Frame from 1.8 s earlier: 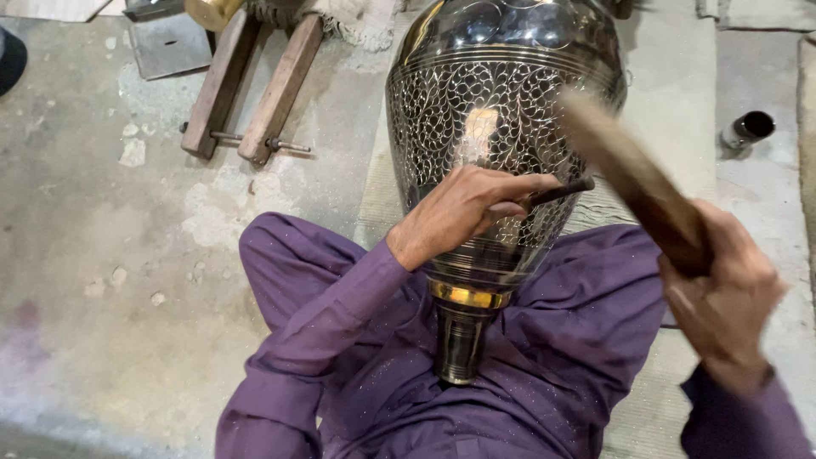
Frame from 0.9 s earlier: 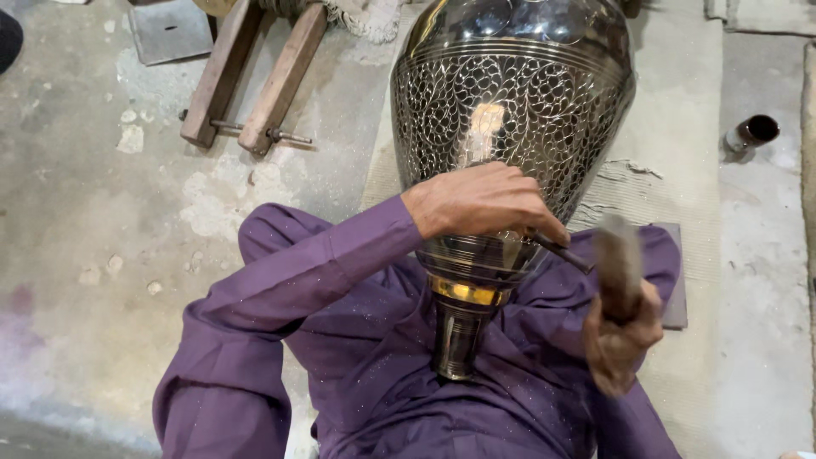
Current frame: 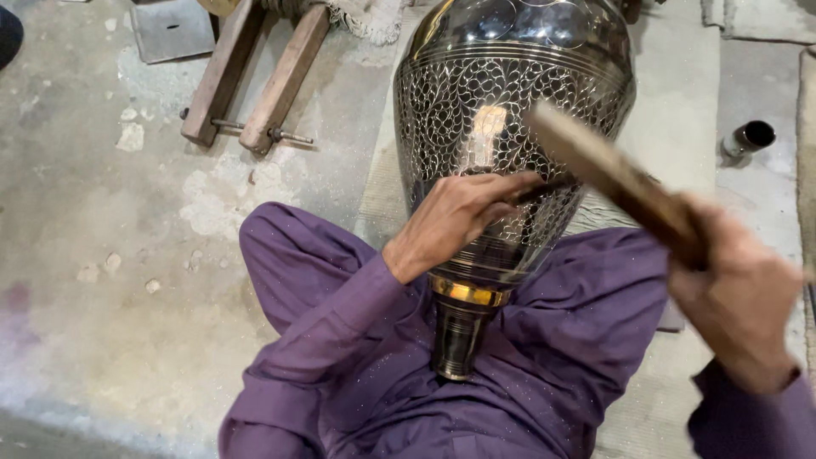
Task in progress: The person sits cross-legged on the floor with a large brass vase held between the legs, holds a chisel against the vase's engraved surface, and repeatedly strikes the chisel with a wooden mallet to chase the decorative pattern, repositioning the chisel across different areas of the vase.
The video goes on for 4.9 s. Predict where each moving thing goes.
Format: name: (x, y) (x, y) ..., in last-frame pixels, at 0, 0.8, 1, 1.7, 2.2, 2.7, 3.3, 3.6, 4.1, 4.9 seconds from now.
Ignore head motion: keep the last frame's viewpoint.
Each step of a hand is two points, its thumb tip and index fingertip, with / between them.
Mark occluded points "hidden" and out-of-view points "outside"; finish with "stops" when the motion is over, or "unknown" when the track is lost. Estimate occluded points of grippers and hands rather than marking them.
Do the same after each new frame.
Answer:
wooden mallet stick: (621, 182) (538, 161) (542, 135) (634, 176) (642, 176) (684, 182) (677, 224) (722, 289) (658, 219) (464, 178)
dark metal chisel: (541, 190) (483, 195) (478, 191) (552, 189) (558, 191) (556, 199) (563, 210) (564, 231) (497, 178) (469, 212)
left hand: (514, 210)/(539, 175) (493, 206)/(484, 183) (492, 210)/(478, 178) (523, 211)/(555, 174) (523, 210)/(558, 181) (529, 219)/(563, 181) (526, 225)/(567, 200) (524, 217)/(566, 215) (492, 199)/(496, 159) (485, 211)/(454, 195)
right hand: (676, 236)/(686, 202) (660, 170)/(601, 130) (659, 183)/(630, 123) (654, 227)/(682, 204) (677, 224)/(696, 198) (660, 244)/(693, 220) (660, 260)/(679, 243) (637, 289)/(660, 281) (619, 288)/(647, 262) (600, 191)/(536, 141)

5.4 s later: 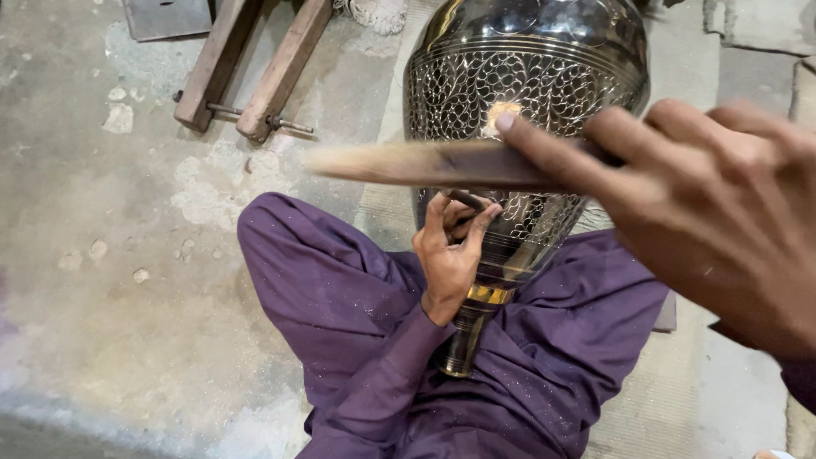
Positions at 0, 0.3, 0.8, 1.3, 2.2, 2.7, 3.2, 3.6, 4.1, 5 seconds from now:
wooden mallet stick: (472, 164) (475, 141) (637, 167) (725, 225) (540, 150) (562, 161) (664, 212) (756, 263) (742, 276) (707, 226)
dark metal chisel: (473, 201) (476, 192) (552, 199) (554, 210) (492, 191) (491, 189) (567, 203) (575, 206) (582, 220) (575, 204)
left hand: (490, 211)/(466, 188) (491, 209)/(474, 175) (521, 218)/(560, 185) (520, 227)/(563, 198) (494, 208)/(491, 172) (501, 202)/(495, 172) (531, 224)/(570, 194) (535, 222)/(574, 194) (539, 219)/(584, 204) (517, 197)/(566, 197)
right hand: (608, 176)/(530, 144) (615, 202)/(574, 119) (684, 240)/(708, 175) (660, 266)/(709, 233) (654, 180)/(628, 133) (660, 206)/(634, 143) (649, 261)/(684, 250) (674, 261)/(698, 263) (669, 268)/(684, 271) (651, 279)/(674, 270)

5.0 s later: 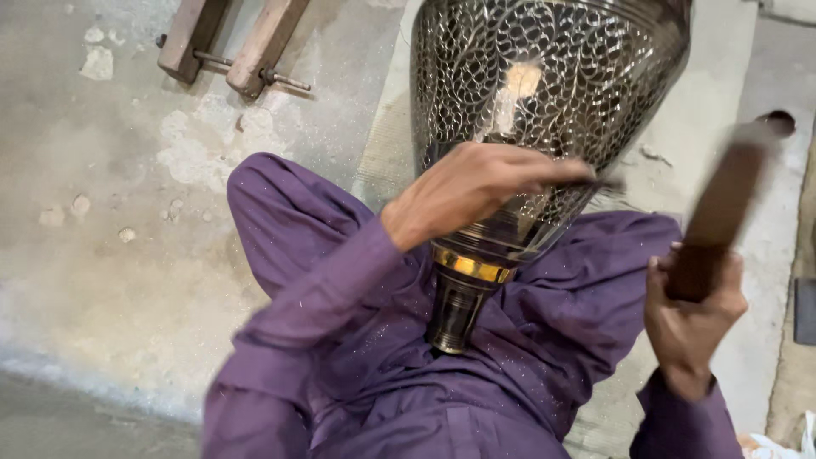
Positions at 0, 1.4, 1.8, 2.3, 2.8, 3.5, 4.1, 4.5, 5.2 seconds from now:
wooden mallet stick: (720, 214) (538, 122) (636, 116) (669, 211) (674, 156) (568, 126) (589, 131) (702, 190) (732, 308)
dark metal chisel: (587, 184) (498, 164) (547, 162) (568, 202) (556, 174) (502, 164) (499, 166) (583, 206) (581, 223)
left hand: (525, 173)/(578, 176) (511, 185)/(497, 145) (525, 181)/(548, 145) (524, 201)/(580, 188) (523, 190)/(559, 156) (503, 188)/(495, 146) (510, 186)/(501, 148) (538, 216)/(589, 195) (538, 204)/(590, 205)
right hand: (654, 265)/(679, 258) (665, 132)/(611, 75) (734, 185)/(725, 99) (706, 246)/(726, 225) (710, 219)/(727, 191) (702, 136)/(645, 76) (718, 163)/(679, 97) (659, 254)/(701, 253) (639, 285)/(668, 288)

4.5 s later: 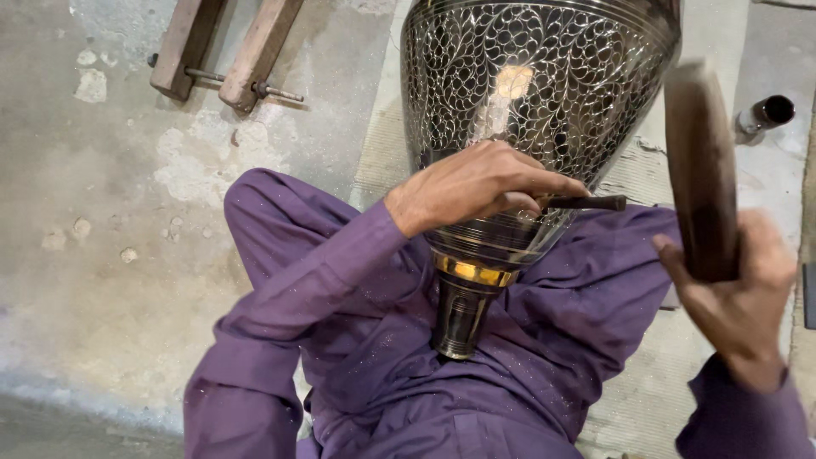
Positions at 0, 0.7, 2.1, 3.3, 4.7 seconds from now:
wooden mallet stick: (702, 179) (740, 297) (695, 109) (595, 72) (758, 174)
dark metal chisel: (583, 203) (582, 219) (483, 156) (514, 150) (552, 174)
left hand: (538, 215)/(588, 191) (538, 203)/(590, 201) (500, 179)/(481, 138) (508, 184)/(510, 138) (519, 193)/(556, 157)
right hand: (663, 246)/(705, 243) (645, 278)/(674, 280) (676, 209)/(736, 124) (682, 139)/(686, 72) (698, 218)/(737, 190)

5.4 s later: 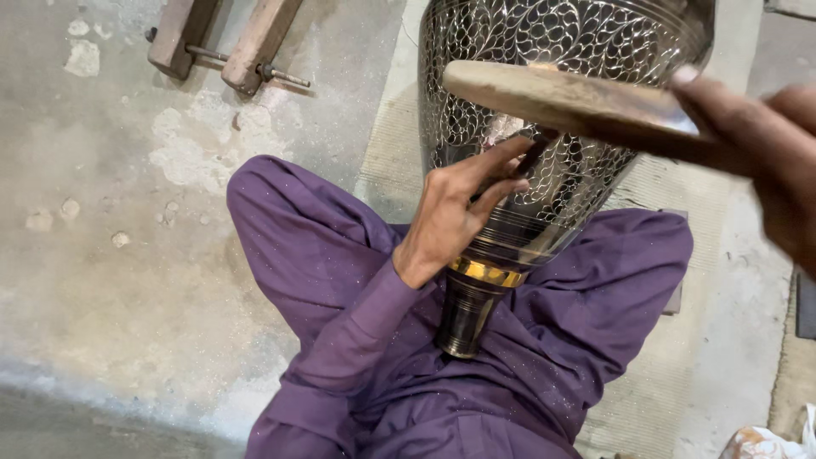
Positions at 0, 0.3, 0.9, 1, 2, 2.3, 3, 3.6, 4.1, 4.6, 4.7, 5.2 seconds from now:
wooden mallet stick: (599, 112) (571, 103) (452, 95) (495, 131) (508, 158) (521, 68) (451, 56) (588, 111) (636, 147) (765, 247) (641, 205) (653, 161)
dark metal chisel: (533, 154) (507, 152) (478, 173) (479, 174) (486, 190) (477, 150) (478, 149) (538, 153) (557, 162) (576, 189) (567, 191) (564, 171)
left hand: (519, 181)/(531, 136) (507, 181)/(503, 140) (506, 187)/(482, 166) (505, 187)/(480, 172) (505, 197)/(482, 178) (497, 176)/(462, 131) (501, 171)/(475, 138) (519, 180)/(534, 136) (529, 188)/(563, 146) (536, 194)/(588, 172) (532, 191)/(587, 176) (531, 189)/(571, 154)
right hand: (741, 156)/(699, 115) (721, 124)/(677, 81) (632, 114)/(563, 68) (634, 120)/(558, 78) (629, 159)/(591, 114) (642, 111)/(610, 39) (646, 98)/(563, 22) (713, 163)/(705, 96) (695, 223)/(717, 169) (697, 253)/(734, 219) (680, 259)/(718, 227) (699, 252)/(725, 223)

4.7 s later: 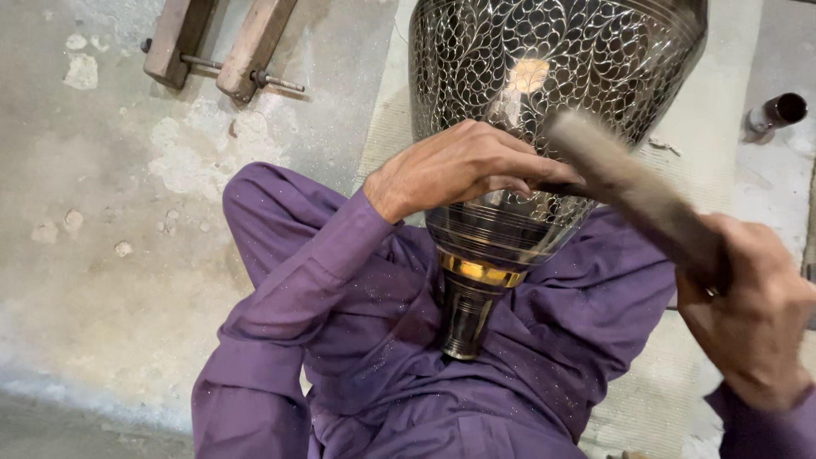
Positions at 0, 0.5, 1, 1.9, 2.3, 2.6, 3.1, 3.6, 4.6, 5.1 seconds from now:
wooden mallet stick: (641, 200) (653, 155) (610, 105) (508, 46) (518, 112) (497, 107) (558, 43) (524, 81) (593, 99) (633, 156)
dark metal chisel: (564, 189) (560, 168) (529, 144) (482, 149) (479, 158) (473, 163) (477, 130) (481, 142) (536, 143) (554, 161)
left hand: (528, 190)/(583, 174) (528, 187)/(567, 151) (508, 176)/(519, 129) (498, 177)/(478, 138) (498, 178)/(475, 138) (498, 184)/(471, 145) (497, 163)/(469, 123) (501, 161)/(471, 124) (513, 170)/(532, 123) (525, 178)/(566, 140)
right hand: (683, 255)/(721, 221) (703, 247)/(728, 217) (717, 144)/(701, 99) (669, 72)/(607, 23) (644, 87)/(572, 29) (654, 99)/(565, 48) (662, 68)/(616, 15) (653, 54)/(603, 18) (715, 158)/(740, 103) (697, 216)/(721, 190)

